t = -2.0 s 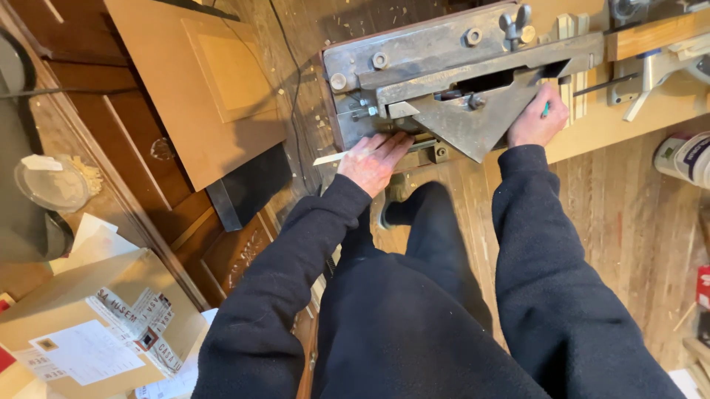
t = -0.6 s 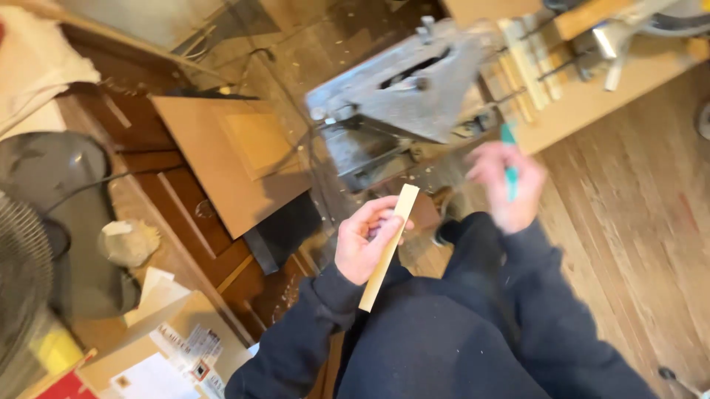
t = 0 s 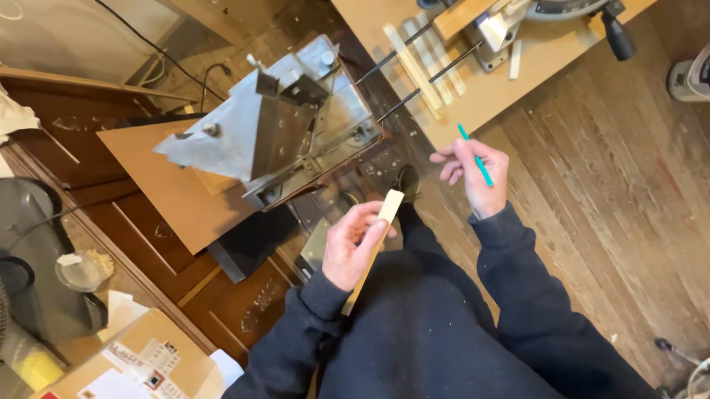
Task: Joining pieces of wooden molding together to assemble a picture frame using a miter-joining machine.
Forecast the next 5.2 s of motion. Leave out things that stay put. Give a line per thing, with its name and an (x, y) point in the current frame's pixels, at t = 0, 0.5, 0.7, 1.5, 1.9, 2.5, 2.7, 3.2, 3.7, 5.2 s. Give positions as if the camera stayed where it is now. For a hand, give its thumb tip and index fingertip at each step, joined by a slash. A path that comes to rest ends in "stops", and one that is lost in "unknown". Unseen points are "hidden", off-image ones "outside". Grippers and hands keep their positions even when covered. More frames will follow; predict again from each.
teal pencil: (476, 156) (442, 54) (442, 62) (320, 102) (261, 97) (255, 77) (258, 72) (245, 70) (260, 65) (598, 165)
short mitered wooden molding: (372, 252) (377, 235) (350, 245) (211, 198) (153, 141) (165, 132) (168, 133) (130, 120) (132, 115) (427, 116)
short mitered wooden molding: (413, 67) (408, 50) (411, 59) (332, 83) (234, 70) (247, 82) (251, 87) (225, 84) (211, 91) (546, 186)
left hand: (384, 225)/(387, 207) (366, 219)/(373, 194) (345, 235)/(345, 201) (213, 185)/(207, 128) (174, 150)/(149, 91) (178, 154)/(136, 110) (178, 156)/(136, 116) (149, 146)/(100, 100) (157, 136)/(122, 85) (447, 136)/(430, 131)
right hand: (457, 149)/(443, 155) (413, 74)/(430, 55) (419, 74)/(430, 58) (294, 114)/(296, 86) (210, 138)/(195, 83) (218, 145)/(203, 102) (223, 140)/(215, 110) (207, 142)/(184, 106) (204, 144)/(184, 107) (558, 182)/(561, 166)

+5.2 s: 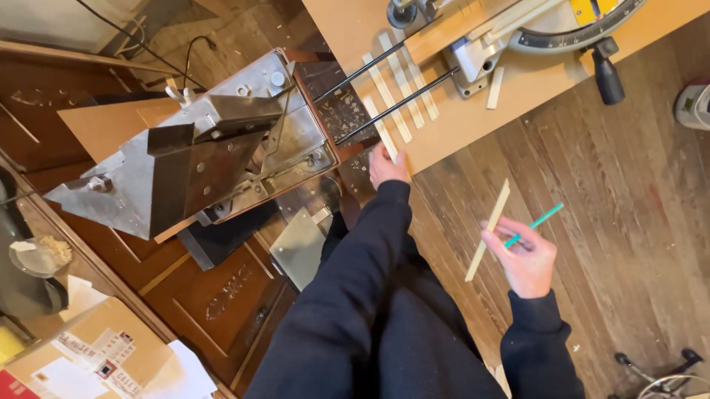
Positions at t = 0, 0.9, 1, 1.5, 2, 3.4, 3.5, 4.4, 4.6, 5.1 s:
teal pencil: (534, 225) (540, 225) (538, 209) (548, 142) (593, 36) (461, 207) (442, 215) (470, 339) (451, 344) (374, 127)
short mitered wooden molding: (380, 130) (403, 98) stops
short mitered wooden molding: (487, 231) (494, 228) (490, 212) (434, 185) (397, 195) (335, 237) (322, 237) (311, 249) (328, 277) (301, 293)
long pale wooden molding: (527, 16) (527, 16) (527, 16) (527, 16) (545, 18) (386, 214) (361, 235) (323, 277) (332, 321) (297, 188)
left hand: (404, 153)/(387, 144) (436, 160)/(421, 133) (448, 198)/(449, 175) (438, 207)/(439, 175) (409, 223)/(408, 213) (345, 255)/(371, 243) (330, 256)/(362, 240) (312, 259)/(345, 219) (330, 300)/(361, 302) (291, 295)/(298, 265)
right hand: (488, 236)/(496, 217) (491, 235)/(502, 218) (488, 217)/(498, 200) (492, 152)/(504, 143) (547, 8)/(564, 12) (398, 235)/(411, 194) (378, 250)/(389, 212) (402, 348)/(404, 332) (389, 318)/(363, 322) (375, 180)/(352, 168)

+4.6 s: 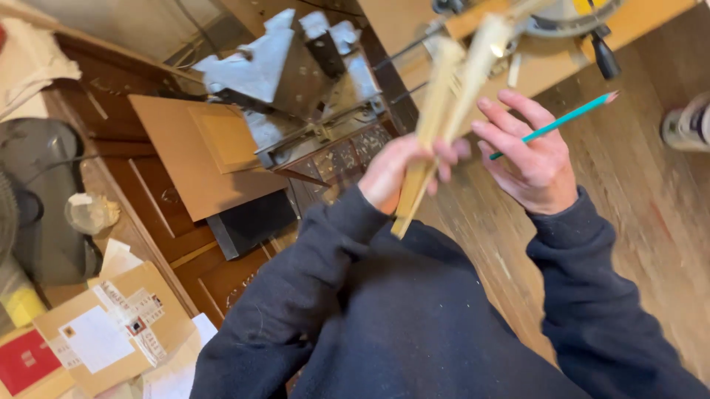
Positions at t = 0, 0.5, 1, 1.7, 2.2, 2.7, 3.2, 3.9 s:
teal pencil: (554, 125) (443, 42) (375, 50) (366, 77) (370, 72) (373, 76) (353, 74) (346, 70)
short mitered wooden molding: (427, 127) (381, 181) (354, 120) (362, 123) (364, 112) (370, 111) (354, 116) (337, 119)
long pale wooden molding: (459, 111) (388, 93) (337, 88) hidden hidden hidden hidden (326, 97)
left hand: (429, 147)/(453, 152) (370, 185)/(378, 157) (342, 117)/(328, 94) (347, 120)/(338, 117) (353, 115)/(335, 108) (357, 122)/(343, 113) (348, 123)/(341, 113) (331, 117)/(317, 107)
right hand: (486, 145)/(478, 122) (438, 96)/(420, 84) (383, 82)/(372, 75) (377, 95)/(362, 91) (373, 103)/(371, 88) (375, 104)/(372, 91) (361, 106)/(351, 91) (353, 104)/(338, 87)

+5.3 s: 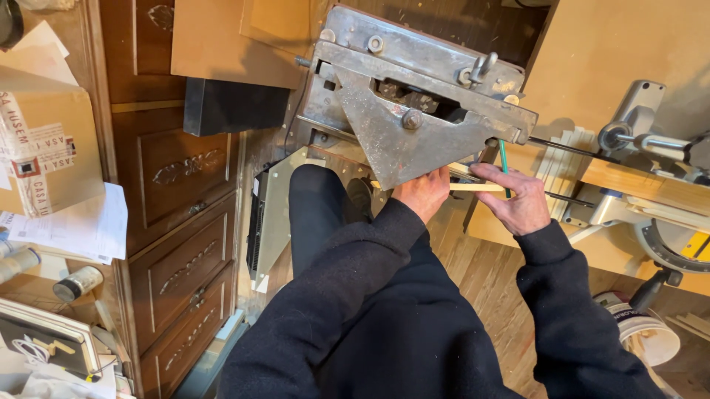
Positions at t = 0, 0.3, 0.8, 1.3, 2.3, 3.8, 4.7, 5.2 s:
teal pencil: (505, 164) (506, 162) (503, 164) (508, 156) (526, 256) (404, 389) (376, 381) (361, 369)
short mitered wooden molding: (446, 187) (446, 184) (438, 187) (438, 183) (336, 273) outside outside outside
long pale wooden molding: (459, 170) (460, 167) (456, 170) (461, 170) (446, 274) (357, 356) outside outside
left hand: (436, 178)/(436, 159) (436, 172)/(435, 158) (436, 176)/(433, 157) (436, 170)/(434, 154) (393, 300)/(393, 266) outside outside outside
right hand: (478, 195)/(476, 167) (480, 197)/(477, 169) (481, 192)/(479, 166) (478, 190)/(481, 167) (477, 284)/(482, 271) (355, 395)/(363, 360) outside/(351, 378) outside/(347, 377)

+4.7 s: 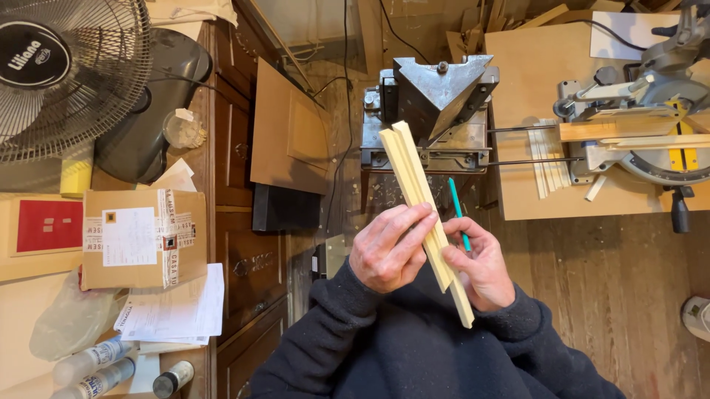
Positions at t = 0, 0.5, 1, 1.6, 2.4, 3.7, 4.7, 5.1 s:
teal pencil: (459, 214) (447, 228) (448, 228) (453, 231) (456, 239) (553, 207) (490, 222) (521, 213)
short mitered wooden molding: (416, 211) (404, 237) (402, 243) (399, 252) (392, 269) (364, 224) (315, 204) (298, 220)
long pale wooden molding: (435, 225) (417, 235) (412, 233) (411, 242) (410, 255) (390, 223) (337, 190) (332, 208)
left hand: (419, 239)/(431, 212) (380, 206)/(367, 146) (365, 223)/(364, 158) (363, 251)/(362, 187) (354, 267)/(355, 205) (338, 212)/(349, 145) (322, 234)/(323, 156) (398, 249)/(388, 206)
right hand: (444, 248)/(443, 230) (443, 271)/(441, 248) (438, 275)/(438, 251) (437, 287)/(439, 265) (433, 298)/(438, 285) (412, 250)/(432, 246) (407, 268)/(419, 233) (428, 273)/(443, 218)

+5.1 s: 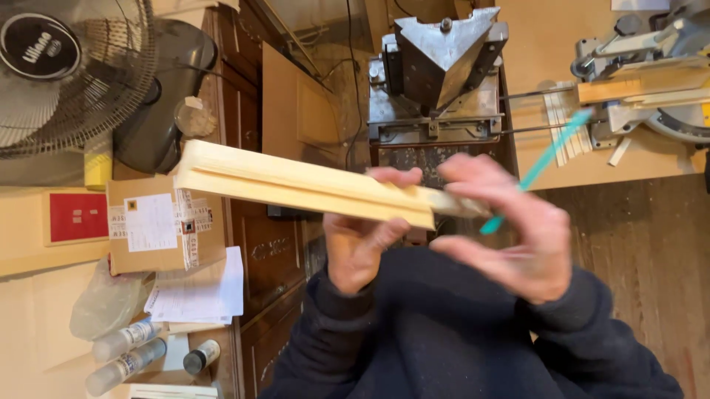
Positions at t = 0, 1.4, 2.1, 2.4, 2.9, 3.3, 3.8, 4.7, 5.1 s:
teal pencil: (536, 172) (464, 210) (462, 209) (494, 219) (508, 236) (515, 105) (519, 88) (466, 146) hidden
short mitered wooden molding: (305, 197) (298, 187) (294, 185) (343, 184) (435, 182) (438, 85) (422, 62) (433, 66) (433, 66)
long pale wooden molding: (338, 183) (337, 167) (334, 166) (367, 168) (457, 216) (433, 194) (412, 186) (391, 137) (398, 137)
left hand: (408, 221)/(396, 177) (388, 190)/(374, 151) (383, 189)/(370, 150) (433, 196)/(421, 166) (484, 226)/(472, 202) (456, 206)/(452, 190) (433, 191)/(428, 178) (374, 143)/(393, 130) (389, 132)/(393, 125)
right hand: (440, 242)/(453, 184) (490, 239)/(484, 204) (506, 237)/(494, 205) (534, 224)/(515, 208) (481, 209)/(485, 192) (490, 101)/(495, 86) (488, 72)/(491, 62) (446, 141)/(449, 127) (506, 118)/(500, 123)

